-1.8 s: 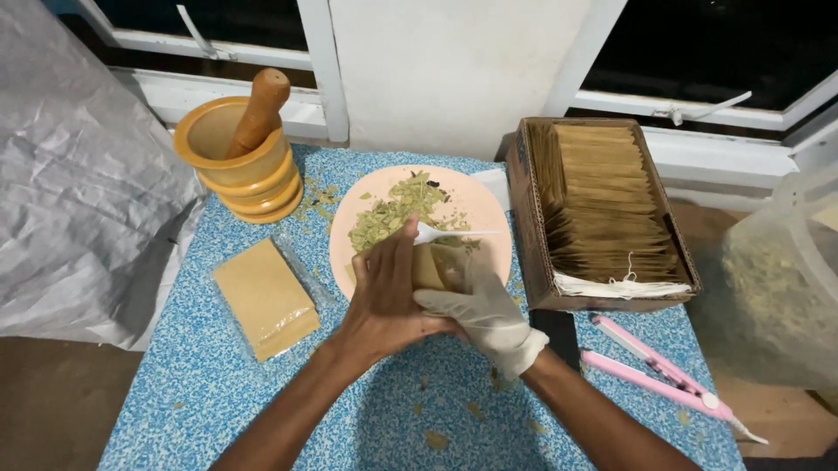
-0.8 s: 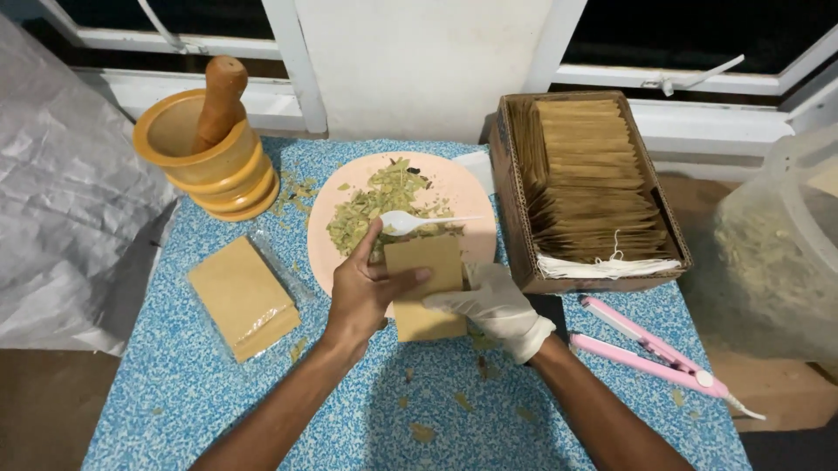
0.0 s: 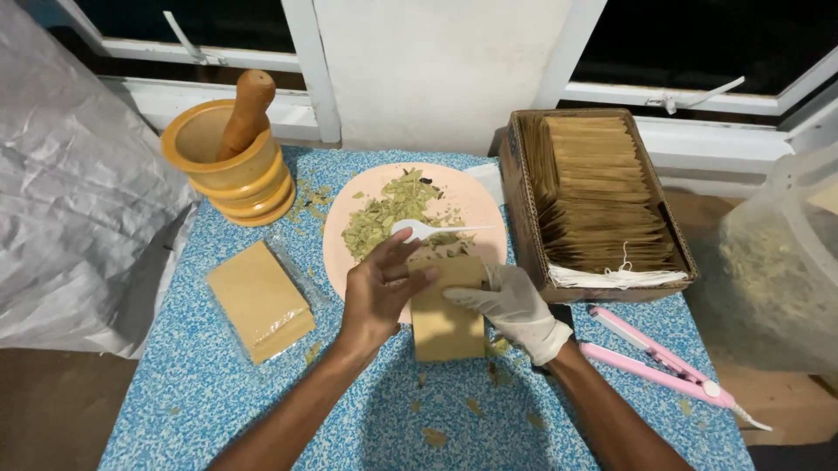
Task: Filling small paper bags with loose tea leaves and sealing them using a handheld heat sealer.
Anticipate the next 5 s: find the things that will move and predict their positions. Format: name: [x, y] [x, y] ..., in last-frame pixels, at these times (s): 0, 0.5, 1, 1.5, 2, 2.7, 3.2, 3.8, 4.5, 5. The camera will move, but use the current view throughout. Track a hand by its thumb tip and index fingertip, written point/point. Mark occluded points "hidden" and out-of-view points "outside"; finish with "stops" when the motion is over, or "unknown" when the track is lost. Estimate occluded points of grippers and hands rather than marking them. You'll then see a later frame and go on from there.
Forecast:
small brown paper bag: [446, 310] [446, 306] [447, 308] [447, 299] [449, 296] [449, 289] [448, 290] [442, 292] [447, 317] [452, 318]
pink handheld heat sealer: [655, 362] [655, 362] [655, 362] [655, 362] [655, 362] [637, 353] [644, 357] [523, 271] [483, 281] [483, 286]
left hand: [436, 272]/[410, 230] [438, 276]/[405, 221] [438, 275]/[419, 236] [437, 275]/[429, 277] [436, 273]/[433, 272] [430, 273]/[434, 273] [431, 275]/[434, 274] [428, 275]/[429, 279] [440, 290]/[443, 284] [445, 295]/[448, 292]
right hand: [457, 288]/[458, 268] [455, 281]/[462, 280] [445, 270]/[456, 261] [441, 271]/[461, 279] [454, 284]/[460, 273] [609, 373]/[631, 311] [631, 382]/[628, 320] [518, 286]/[507, 248] [464, 305]/[463, 256] [512, 266]/[459, 256]

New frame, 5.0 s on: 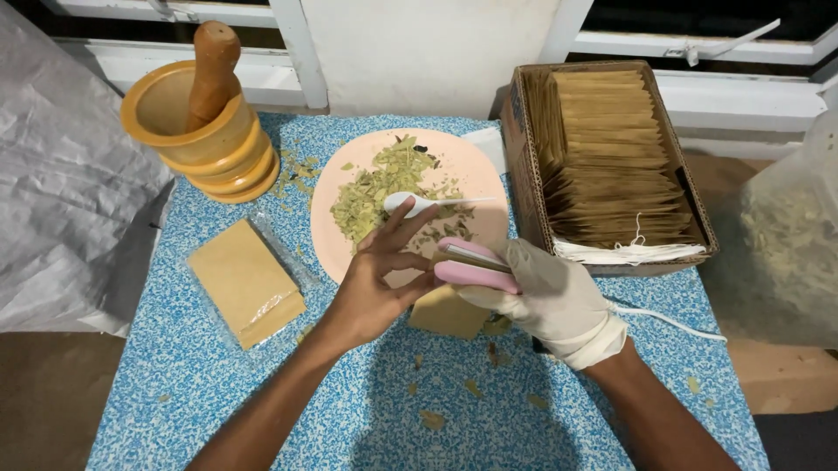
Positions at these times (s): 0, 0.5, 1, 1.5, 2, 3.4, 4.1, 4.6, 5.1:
right hand: [516, 247]/[459, 235] [477, 296]/[520, 283] [476, 291]/[497, 274] [475, 291]/[495, 274] [475, 292]/[494, 275] [472, 289]/[508, 283] [475, 288]/[504, 281] stops

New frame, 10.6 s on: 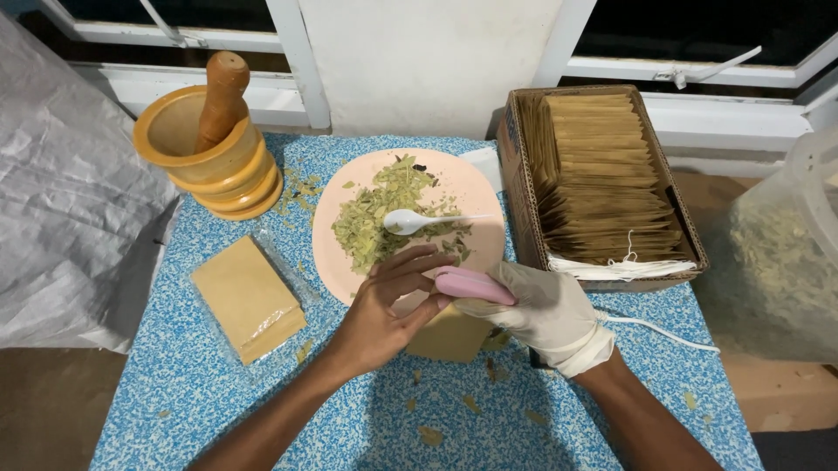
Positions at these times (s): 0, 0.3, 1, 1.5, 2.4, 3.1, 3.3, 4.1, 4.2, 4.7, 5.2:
small brown paper bag: [450, 330] [450, 331] [451, 330] [450, 329] [451, 306] [457, 313] [458, 313] [490, 299] [499, 295] [541, 191] [523, 190]
pink handheld heat sealer: [479, 288] [479, 287] [480, 287] [479, 287] [646, 345] [666, 350] [673, 351] stops
left hand: [448, 298]/[445, 297] [448, 298]/[446, 296] [448, 299]/[445, 298] [448, 297]/[447, 297] [438, 287]/[435, 291] [443, 295]/[445, 295] [445, 293]/[446, 295] [469, 303]/[463, 286] [475, 299]/[466, 283] [520, 203]/[505, 221] [505, 199]/[496, 212]
right hand: [469, 305]/[497, 298] [471, 303]/[497, 300] [471, 304]/[498, 300] [471, 303]/[501, 300] [602, 361]/[611, 326] [579, 349]/[593, 288] [483, 332]/[484, 247] [497, 302]/[503, 225] [501, 302]/[511, 219] [572, 233]/[586, 219] [573, 193]/[591, 151]

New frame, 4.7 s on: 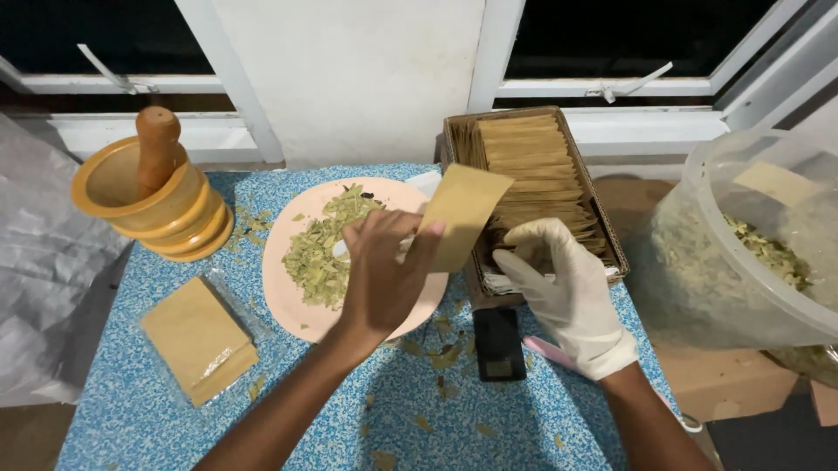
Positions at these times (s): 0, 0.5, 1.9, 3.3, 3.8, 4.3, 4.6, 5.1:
small brown paper bag: [460, 217] [445, 217] [450, 209] [583, 115] [562, 122] [533, 142] [528, 150] [526, 155]
left hand: [440, 230]/[431, 247] [428, 227]/[422, 239] [432, 218]/[426, 231] [498, 174]/[502, 167] [506, 179]/[502, 173] [510, 189]/[503, 181] stops
right hand: [494, 253]/[506, 239] [504, 212]/[519, 171] [530, 175]/[524, 166] [599, 130]/[605, 122] [576, 132]/[591, 124] [553, 144]/[559, 136] [551, 150]/[549, 135] [550, 150]/[537, 126]

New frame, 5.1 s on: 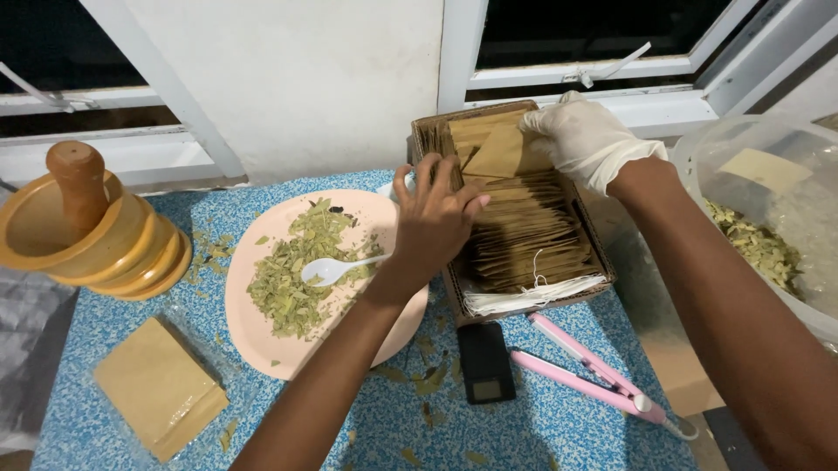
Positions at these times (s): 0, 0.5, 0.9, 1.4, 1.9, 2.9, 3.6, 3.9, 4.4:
left hand: [489, 195]/[478, 186] [488, 198]/[475, 187] [488, 200]/[478, 188] [493, 187]/[502, 146] [493, 198]/[501, 153] [499, 200]/[503, 159] [499, 202]/[501, 163] stops
right hand: [531, 145]/[515, 120] [532, 145]/[517, 129] [517, 155]/[508, 145] [503, 183]/[507, 131] [498, 195]/[508, 140] [503, 194]/[504, 153] stops

